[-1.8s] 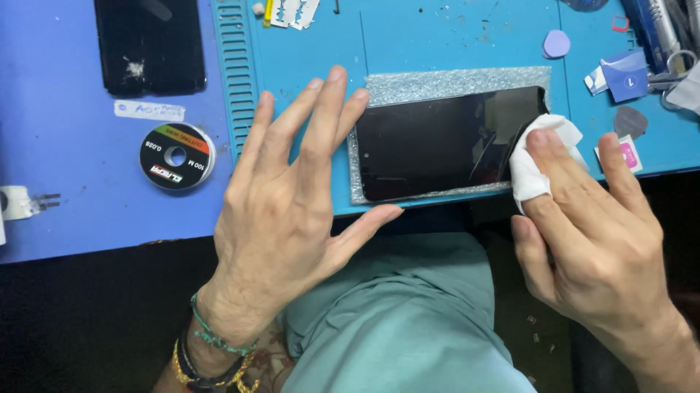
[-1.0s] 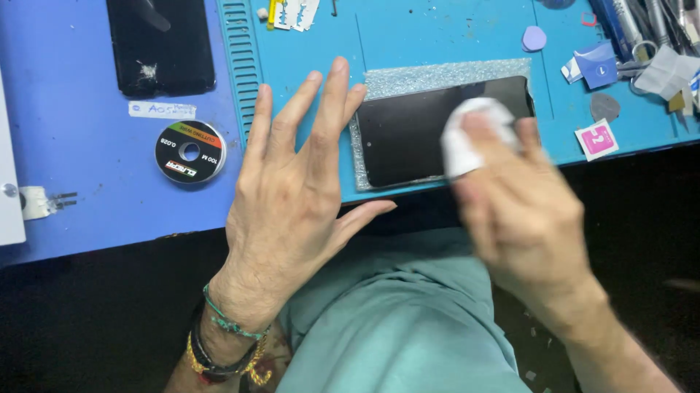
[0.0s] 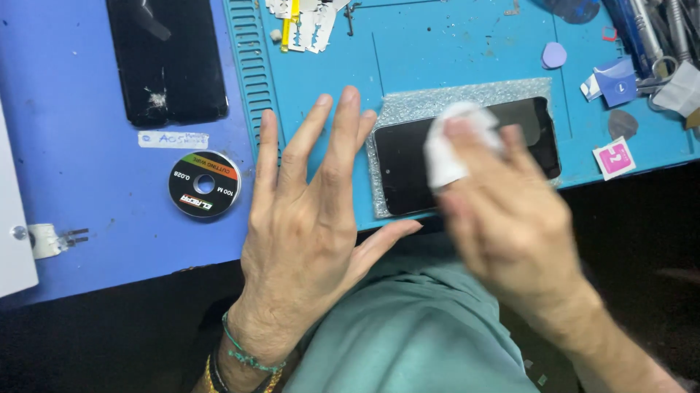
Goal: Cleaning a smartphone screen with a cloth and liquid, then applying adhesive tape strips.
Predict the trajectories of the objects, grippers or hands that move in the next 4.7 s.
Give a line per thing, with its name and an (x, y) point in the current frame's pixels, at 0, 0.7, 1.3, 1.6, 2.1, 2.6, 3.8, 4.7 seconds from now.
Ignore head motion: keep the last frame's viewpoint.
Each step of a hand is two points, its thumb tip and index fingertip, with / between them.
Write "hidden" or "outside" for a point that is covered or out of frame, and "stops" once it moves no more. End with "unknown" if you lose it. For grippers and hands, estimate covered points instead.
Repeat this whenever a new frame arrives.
white cleaning cloth: (457, 142) (473, 135) (407, 146) (424, 135) (399, 136) (541, 115) (494, 156) (554, 171)
left hand: (416, 225)/(368, 114) (423, 216)/(342, 109) (420, 203)/(339, 112) (413, 212)/(341, 111) (411, 200)/(344, 112) (425, 223)/(351, 117) (436, 234)/(363, 120) (430, 232)/(372, 122)
right hand: (455, 195)/(443, 171) (462, 185)/(453, 153) (410, 193)/(397, 153) (413, 187)/(399, 153) (410, 186)/(400, 161) (510, 164)/(502, 136) (481, 212)/(479, 190) (516, 223)/(514, 184)

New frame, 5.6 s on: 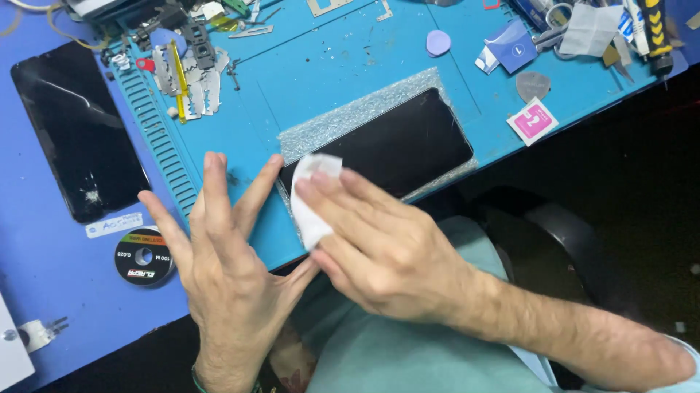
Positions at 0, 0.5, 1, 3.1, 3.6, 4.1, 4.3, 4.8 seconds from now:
white cleaning cloth: (313, 196) (418, 128) (329, 273) outside stops
roll of white masking tape: hidden hidden hidden hidden (444, 117) (372, 121) (409, 91) (441, 59)
left hand: (343, 244)/(220, 172) (351, 247)/(220, 176) (330, 244)/(191, 174) (226, 203)/(220, 183) (228, 238)/(205, 214) (258, 161)/(211, 98) outside outside
right hand: (318, 249)/(306, 207) (401, 179)/(403, 141) (352, 323)/(327, 300) unknown

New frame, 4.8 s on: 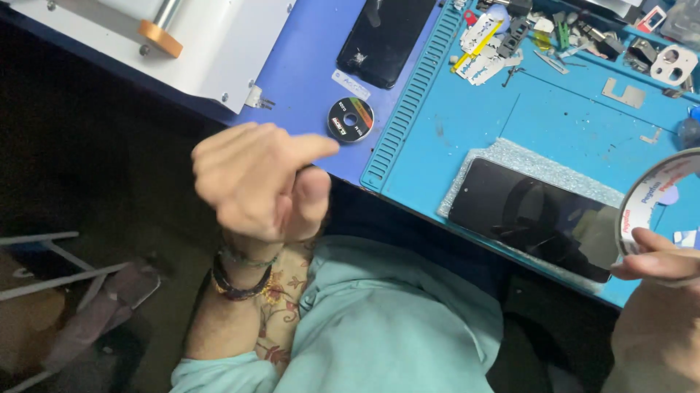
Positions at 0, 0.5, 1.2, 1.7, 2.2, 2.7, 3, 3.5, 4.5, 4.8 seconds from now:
roll of white masking tape: (673, 213) (634, 231) (339, 250) (342, 242) (376, 280) (493, 330) (488, 319) (494, 321) (611, 264) (612, 254)
black spool of cutting wire: (350, 120) (350, 120) (350, 120) (350, 120) (350, 120) (350, 120) (310, 86) (327, 54) stops
left hand: (286, 165)/(329, 149) (131, 168)/(196, 120) (179, 164)/(273, 132) (254, 168)/(274, 121) (227, 110)/(239, 96) (377, 136)/(362, 106) (324, 102)/(336, 70) (316, 80)/(370, 42) (565, 253)/(588, 224) (579, 266)/(573, 233)
right hand: (691, 294)/(663, 261) (591, 279)/(602, 277) (333, 240)/(341, 177) (344, 221)/(342, 232) (362, 293)/(359, 253) (492, 335)/(493, 293) (487, 324)/(485, 289) (498, 331)/(490, 299) (570, 314)/(671, 322) (565, 303)/(655, 315)

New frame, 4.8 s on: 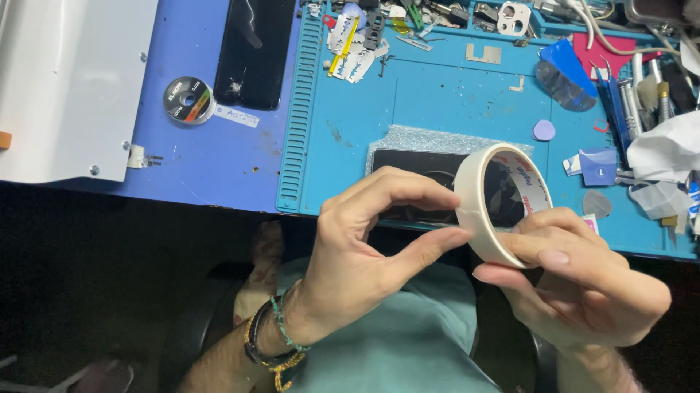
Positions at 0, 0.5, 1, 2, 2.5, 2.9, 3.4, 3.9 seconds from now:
roll of white masking tape: (504, 206) (510, 196) (511, 190) (501, 200) (506, 199) (513, 194) (512, 190) (529, 181)
left hand: (465, 233)/(450, 205) (472, 222)/(454, 190) (471, 212)/(463, 201) (468, 229)/(454, 182) (481, 227)/(476, 202) (474, 220)/(467, 212) (468, 219)/(466, 200) (452, 193)/(445, 200)
right hand: (485, 263)/(548, 251) (485, 248)/(538, 250) (483, 255)/(544, 239) (520, 266)/(482, 246) (481, 268)/(527, 237) (469, 256)/(505, 248) (466, 250)/(501, 241) (475, 232)/(491, 212)

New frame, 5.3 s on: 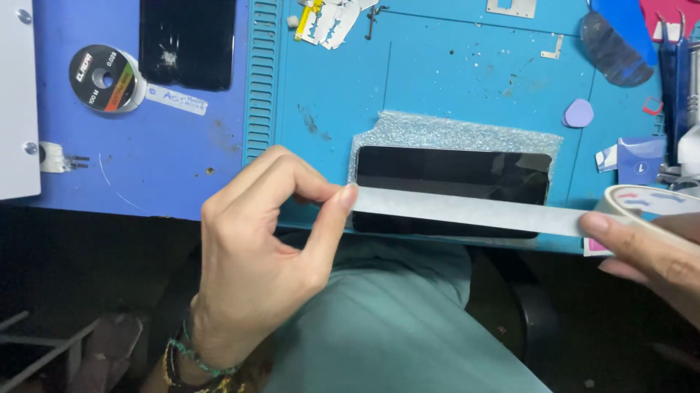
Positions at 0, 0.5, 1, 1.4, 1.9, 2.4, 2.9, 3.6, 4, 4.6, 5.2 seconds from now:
roll of white masking tape: (654, 213) (636, 177) (636, 178) (633, 175) (633, 176) (633, 176) (633, 175) (634, 175) (633, 175) stops
left hand: (346, 183)/(322, 215) (344, 154)/(325, 175) (344, 146)/(324, 168) stops
right hand: (620, 272)/(573, 208) (602, 208)/(557, 163) (577, 213)/(585, 178) (592, 209)/(567, 160) (593, 207)/(558, 163) (602, 203)/(556, 167) (611, 199)/(557, 165) (611, 197)/(555, 164) (609, 196)/(553, 165) (611, 194)/(547, 162) (610, 195)/(544, 163)

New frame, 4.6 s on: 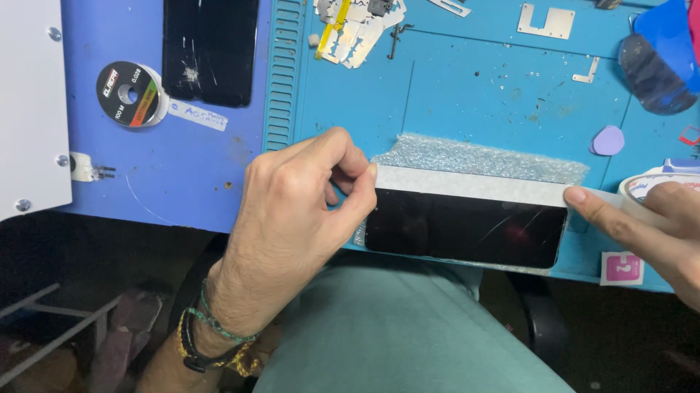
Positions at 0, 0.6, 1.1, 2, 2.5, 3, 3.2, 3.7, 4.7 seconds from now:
roll of white masking tape: (667, 196) (670, 196) (675, 191) (692, 198) (689, 195) hidden hidden hidden outside
left hand: (367, 168)/(348, 188) (364, 165)/(343, 188) (427, 273)/(384, 190) (562, 327)/(570, 185) (496, 319)/(458, 181) (584, 302)/(577, 199) (555, 205)/(611, 177) (588, 194)/(581, 195) (574, 203)/(586, 197)
right hand: (641, 219)/(575, 181) (641, 220)/(572, 182) (649, 215)/(575, 174) (629, 242)/(571, 179) (638, 243)/(571, 181) (588, 232)/(601, 181) (605, 210)/(636, 223) (608, 208)/(652, 227) (617, 239)/(599, 263)

